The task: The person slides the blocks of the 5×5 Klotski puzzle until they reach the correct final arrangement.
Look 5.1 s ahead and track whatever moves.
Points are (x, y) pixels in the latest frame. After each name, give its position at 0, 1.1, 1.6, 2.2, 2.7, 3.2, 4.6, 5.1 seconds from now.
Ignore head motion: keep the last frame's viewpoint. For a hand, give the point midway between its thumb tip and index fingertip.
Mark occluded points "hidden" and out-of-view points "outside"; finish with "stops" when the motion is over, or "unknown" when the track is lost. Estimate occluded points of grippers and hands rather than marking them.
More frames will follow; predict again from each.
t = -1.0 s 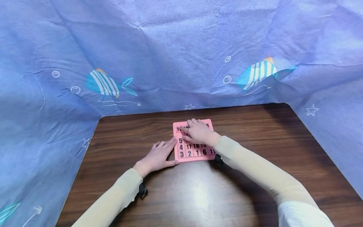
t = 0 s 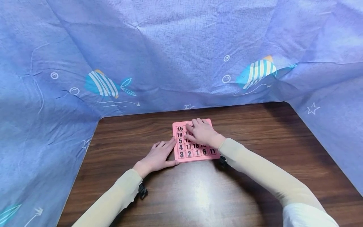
pink tile 3: (181, 154) (181, 154) (181, 154) (181, 154) (181, 154) (181, 154) (182, 154) (190, 153)
pink tile 11: (213, 151) (213, 151) (213, 151) (213, 151) (213, 151) (212, 151) (210, 143) hidden
right hand: (186, 132) (206, 131) (203, 132) (212, 138) (211, 144) (213, 157) (182, 162) (189, 158)

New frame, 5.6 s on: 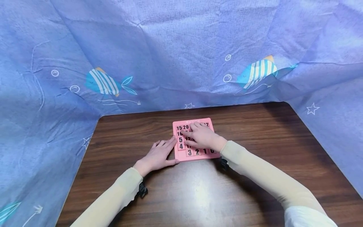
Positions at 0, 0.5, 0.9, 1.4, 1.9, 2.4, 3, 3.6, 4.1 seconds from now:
right hand: (182, 139) (183, 147) (190, 134) (184, 132) (182, 137) (189, 133) (199, 131) (205, 130) (207, 136)

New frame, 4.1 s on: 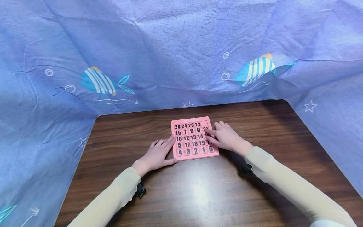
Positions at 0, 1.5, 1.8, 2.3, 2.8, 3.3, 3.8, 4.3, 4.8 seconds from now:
pink tile 3: (188, 151) (188, 151) (188, 151) (188, 151) (196, 151) stops
pink tile 4: (180, 153) (180, 153) (180, 153) (180, 153) (180, 153) (180, 153) (184, 152) (188, 151) (188, 151)
pink tile 6: (210, 149) (210, 149) (210, 146) (209, 144) (209, 143) (209, 141) hidden hidden hidden
right hand: (206, 135) (210, 150) (213, 154) (195, 156) (196, 157) (180, 158) (185, 151) (181, 139) (184, 138)

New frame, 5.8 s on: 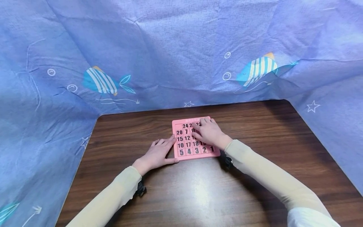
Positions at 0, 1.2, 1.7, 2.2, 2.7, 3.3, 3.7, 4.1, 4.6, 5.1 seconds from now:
pink tile 1: (212, 149) (212, 149) (212, 149) (210, 145) (210, 142) stops
pink tile 3: (197, 151) (197, 151) (197, 151) (197, 151) (197, 151) (204, 150) hidden hidden hidden hidden
pink tile 5: (181, 152) (181, 152) (181, 152) (181, 152) (181, 152) (181, 152) (181, 152) (181, 152) (189, 151) (189, 152)
pink tile 11: hidden hidden (208, 136) (207, 132) (206, 128) stops
right hand: (191, 130) (201, 130) (211, 144) (215, 154) (205, 155) (207, 157) (192, 158) (196, 157) (188, 158) (181, 145)

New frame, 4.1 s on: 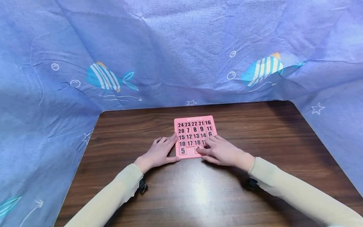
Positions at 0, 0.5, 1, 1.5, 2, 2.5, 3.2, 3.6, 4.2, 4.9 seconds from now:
pink tile 5: (183, 151) (191, 150) stops
right hand: (198, 156) (190, 157) (184, 144) (183, 136) (183, 137) (194, 129) (205, 130) (199, 131) (210, 138) (210, 134)

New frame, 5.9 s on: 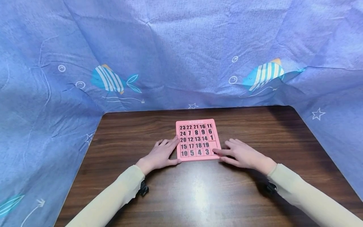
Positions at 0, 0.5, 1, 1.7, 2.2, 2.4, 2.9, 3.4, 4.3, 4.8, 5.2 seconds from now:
pink tile 3: (208, 152) (208, 152) (208, 152) hidden hidden hidden hidden hidden hidden hidden (215, 153)
pink tile 4: (200, 153) (200, 153) (200, 153) (201, 153) hidden hidden hidden hidden hidden hidden (207, 152)
pink tile 5: (192, 153) (192, 153) (192, 153) (192, 153) (192, 153) (193, 153) (199, 152) stops
pink tile 10: (184, 153) (184, 153) (184, 153) (184, 153) (184, 153) (184, 153) (184, 153) (192, 153) stops
right hand: (217, 156) (218, 154) (212, 160) (203, 160) (198, 159) (196, 160) (195, 159) (195, 159) (187, 153) (186, 153) (185, 139)

